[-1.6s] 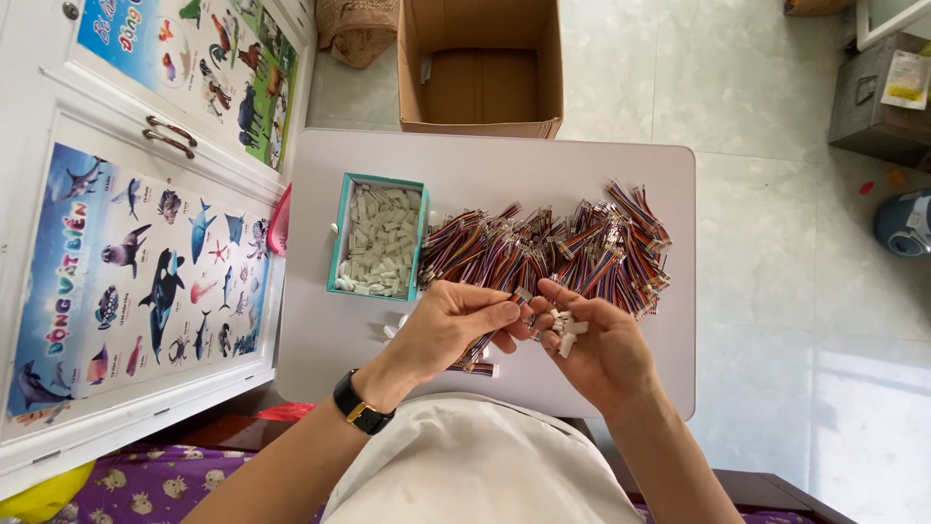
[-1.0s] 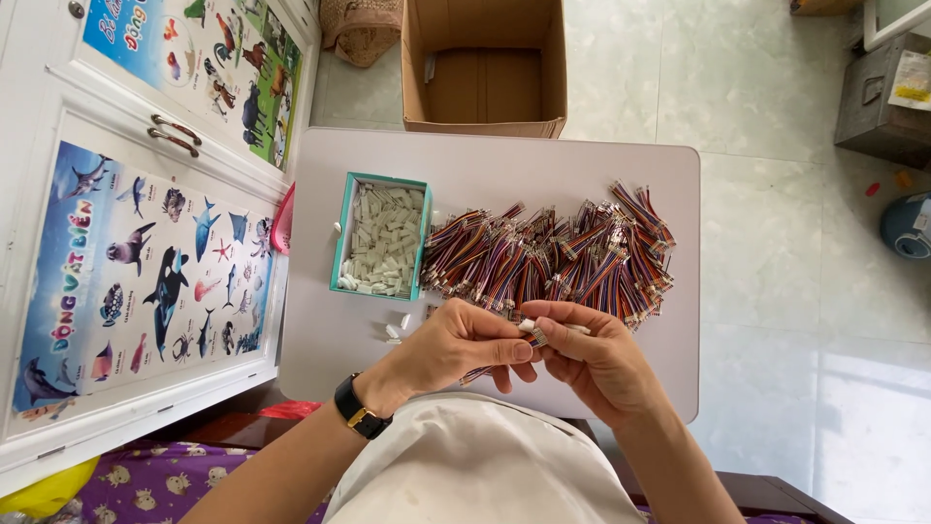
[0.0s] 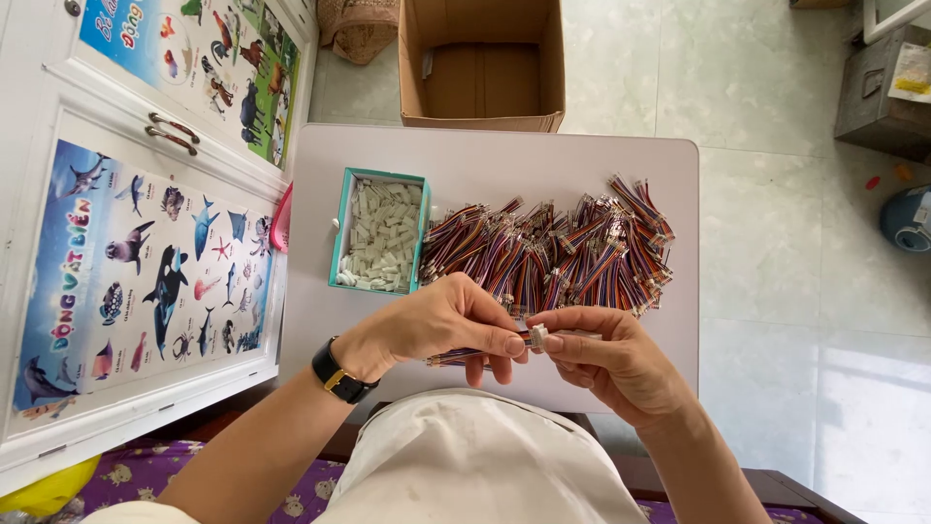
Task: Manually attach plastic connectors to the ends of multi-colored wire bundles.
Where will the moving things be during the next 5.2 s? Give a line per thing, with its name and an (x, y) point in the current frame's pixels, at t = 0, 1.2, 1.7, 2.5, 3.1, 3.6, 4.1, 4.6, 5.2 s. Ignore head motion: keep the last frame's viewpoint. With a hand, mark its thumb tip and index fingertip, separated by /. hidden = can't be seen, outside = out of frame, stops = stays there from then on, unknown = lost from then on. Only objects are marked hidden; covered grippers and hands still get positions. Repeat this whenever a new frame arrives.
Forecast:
multi-colored wire bundle: (477, 351) (473, 350) (478, 348) (494, 329) (467, 328) hidden hidden hidden hidden
multi-colored wire bundle: hidden hidden hidden hidden (544, 307) (541, 303) (539, 298) (528, 329) (518, 334)
handful of white plastic connectors: (579, 335) (582, 336) (583, 337) (581, 341) hidden hidden hidden hidden (605, 303)
white plastic connector: (538, 339) (534, 341) (534, 336) (531, 335) (502, 328) hidden hidden hidden hidden
left hand: (518, 350)/(523, 358) (514, 359)/(525, 359) (517, 351)/(526, 348) (516, 337)/(503, 364) (490, 329)/(480, 348) (522, 332)/(516, 343) (548, 317)/(559, 312) (549, 305)/(566, 303) (548, 311)/(558, 316)
right hand: (552, 345)/(538, 323) (546, 348)/(541, 325) (545, 342)/(540, 325) (534, 341)/(534, 326) (569, 312)/(565, 313) (541, 332)/(535, 344) (542, 330)/(536, 334) (589, 303)/(568, 295) (560, 282)/(548, 278)

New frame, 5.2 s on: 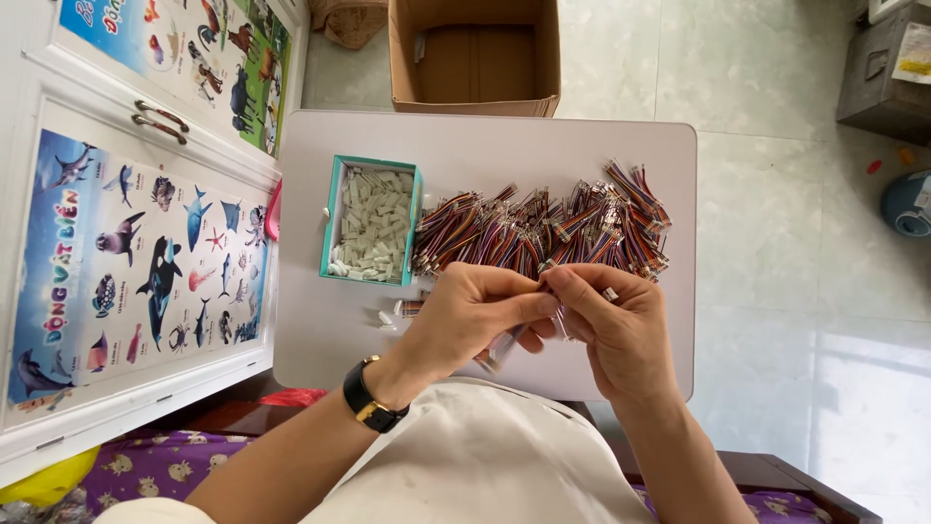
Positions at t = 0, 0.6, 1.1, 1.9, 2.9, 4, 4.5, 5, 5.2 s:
multi-colored wire bundle: (516, 327) (502, 340) (500, 352) (493, 356) (496, 336) (498, 322) (498, 319) (452, 332) (448, 322)
handful of white plastic connectors: (605, 295) (575, 338) (589, 359) (590, 343) (584, 336) (578, 333) hidden hidden hidden
white plastic connector: hidden (537, 314) (548, 332) (547, 344) (540, 336) (533, 328) (538, 325) (487, 333) (481, 319)
left hand: (547, 304)/(557, 309) (526, 335)/(537, 346) (524, 355)/(533, 365) (529, 355)/(534, 363) (531, 349)/(526, 357) (515, 333)/(510, 352) (515, 331)/(502, 348) (476, 340)/(473, 342) (457, 327)/(459, 318)
right hand: (559, 274)/(548, 270) (552, 321)/(535, 297) (566, 336)/(548, 315) (561, 350)/(552, 326) (551, 341)/(543, 322) (536, 336)/(537, 319) (541, 331)/(539, 316) (607, 310)/(596, 336) (568, 346)/(583, 331)

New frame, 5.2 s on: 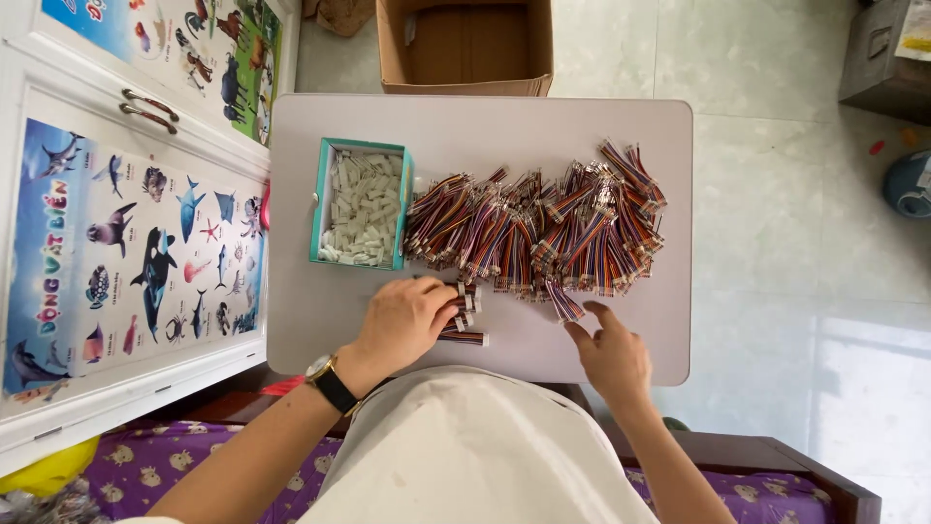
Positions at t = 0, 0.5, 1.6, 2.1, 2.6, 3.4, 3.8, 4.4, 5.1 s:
multi-colored wire bundle: (561, 300) (571, 300) (550, 315) (535, 324) (523, 319) (510, 333) (525, 343) (502, 336) (504, 331)
handful of white plastic connectors: hidden hidden hidden hidden hidden hidden (582, 356) (609, 360) (609, 360)
left hand: (452, 308)/(455, 299) (552, 319)/(559, 319) (576, 310)/(588, 312) (566, 312)/(579, 314) (556, 290)/(570, 296) (532, 330)/(543, 340) (546, 341)/(553, 353) (541, 334)/(538, 352) (542, 334)/(540, 346)
right hand: (566, 326)/(581, 311) (582, 323)/(583, 342) (567, 275)/(555, 267) (572, 287)/(573, 285) (584, 263)/(553, 264) (557, 323)/(552, 321) (558, 316)/(537, 311) (576, 331)/(560, 313) (572, 331)/(558, 313)

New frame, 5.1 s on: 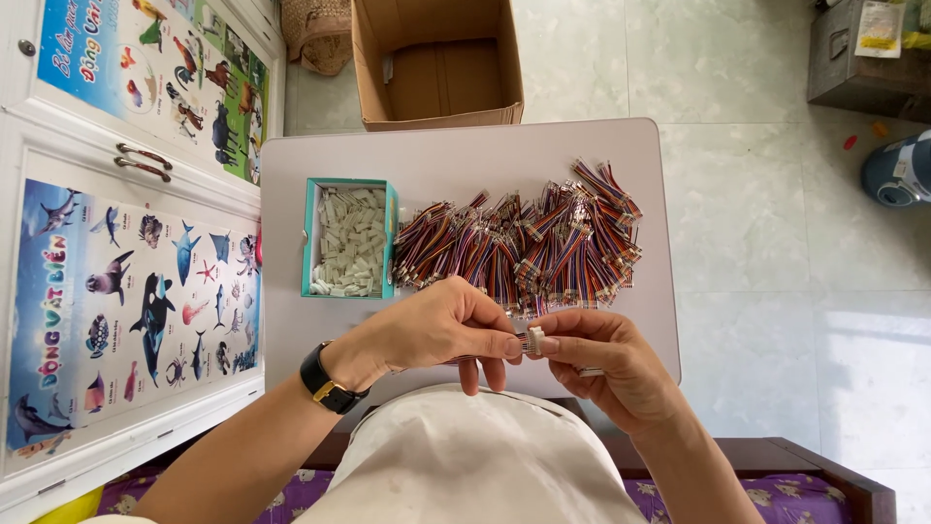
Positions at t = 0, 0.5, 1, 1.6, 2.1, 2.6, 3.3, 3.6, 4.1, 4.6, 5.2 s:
multi-colored wire bundle: (480, 354) (485, 341) (484, 331) (481, 325) (479, 321) (467, 326) hidden hidden hidden hidden hidden
multi-colored wire bundle: hidden hidden hidden hidden hidden hidden (512, 325) (508, 297) (503, 341) (503, 352) (475, 335)
handful of white plastic connectors: (589, 373) (587, 342) hidden hidden hidden hidden hidden hidden hidden hidden (543, 315)
white plastic connector: (535, 342) (529, 343) (525, 331) (521, 328) (520, 323) (506, 325) hidden hidden hidden hidden hidden
left hand: (517, 353)/(518, 365) (509, 356)/(518, 361) (511, 349)/(511, 376) (508, 338)/(491, 356) (499, 335)/(493, 335) (494, 336)/(486, 340) (509, 335)/(533, 334) (516, 332)/(529, 312) (520, 321)/(540, 326) (526, 332)/(536, 332) (493, 314)/(509, 318)
right hand: (550, 347)/(537, 330) (538, 350)/(537, 330) (523, 342)/(526, 324) (525, 343)/(520, 326) (522, 330)/(519, 316) (509, 332)/(509, 319) (521, 353)/(522, 366) (526, 346)/(506, 351) (557, 300)/(537, 313) (528, 297)/(522, 304) (549, 311)/(528, 283)

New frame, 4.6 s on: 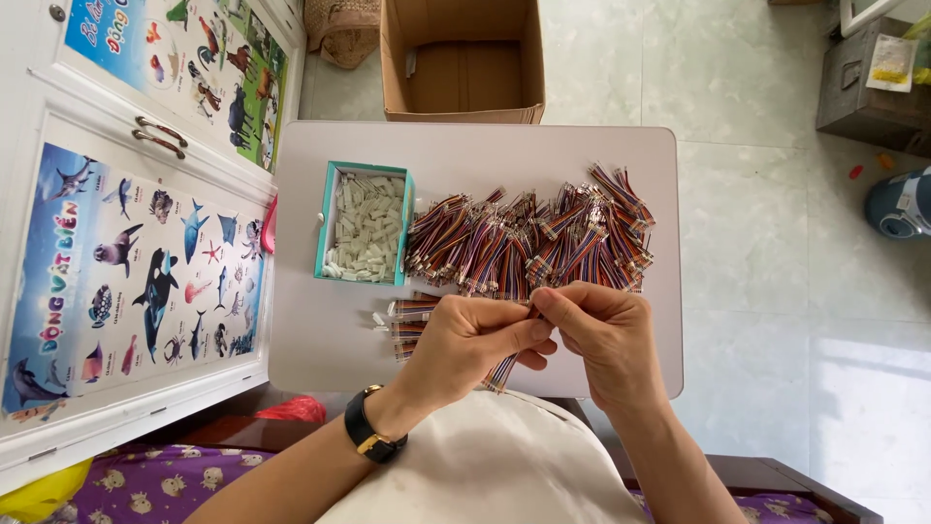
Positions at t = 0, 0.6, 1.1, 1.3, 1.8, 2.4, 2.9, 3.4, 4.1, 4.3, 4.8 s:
multi-colored wire bundle: (515, 349) (488, 330) (478, 359) (479, 360) (463, 363) (463, 356) (464, 352) (480, 337) (489, 326) (482, 325) (481, 330)
left hand: (541, 331)/(550, 332) (509, 310)/(523, 315) (511, 349)/(518, 359) (507, 359)/(515, 370) (499, 362)/(500, 377) (502, 357)/(503, 368) (506, 353)/(506, 365) (514, 344)/(507, 363) (514, 335)/(513, 363) (507, 340)/(503, 366) (499, 349)/(482, 369)
right hand: (544, 296)/(537, 303) (561, 313)/(542, 284) (537, 332)/(516, 296) (533, 346)/(511, 331) (545, 342)/(521, 325) (548, 339)/(526, 322) (544, 343)/(526, 322) (526, 341)/(526, 324) (534, 329)/(526, 310) (524, 332)/(519, 316) (522, 344)/(513, 325)

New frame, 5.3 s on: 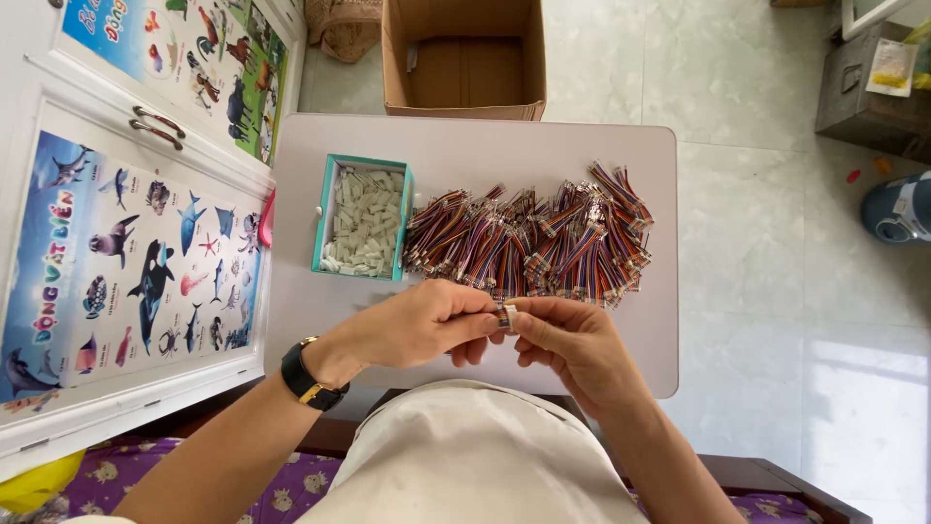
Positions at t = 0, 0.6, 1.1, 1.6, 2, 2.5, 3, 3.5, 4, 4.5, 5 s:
multi-colored wire bundle: (473, 319) (440, 323) hidden hidden hidden hidden hidden hidden hidden hidden hidden
multi-colored wire bundle: hidden (588, 281) (539, 273) (505, 291) (519, 341) (502, 331) (499, 343) (473, 349) (481, 349) (490, 330) (493, 319)
white plastic connector: hidden hidden hidden hidden hidden (550, 307) (537, 326) (533, 343) (535, 344) (532, 336) (531, 325)
left hand: (496, 326)/(486, 360) (467, 329)/(471, 322) (551, 295)/(559, 295) (515, 279)/(541, 271) (546, 334)/(560, 339) (530, 328)/(539, 342) (523, 344)/(531, 360) (510, 356)/(509, 367) (512, 356)/(520, 361) (520, 345)/(520, 358) (509, 330)/(500, 354)
right hand: (517, 321)/(511, 309) (586, 244)/(601, 246) (558, 314)/(548, 318) (546, 331)/(565, 360) (548, 286)/(535, 297) (559, 313)/(549, 294) (550, 330)/(533, 315) (548, 345)/(534, 326) (551, 344)/(534, 324) (537, 340)/(534, 323) (536, 328)/(532, 312)

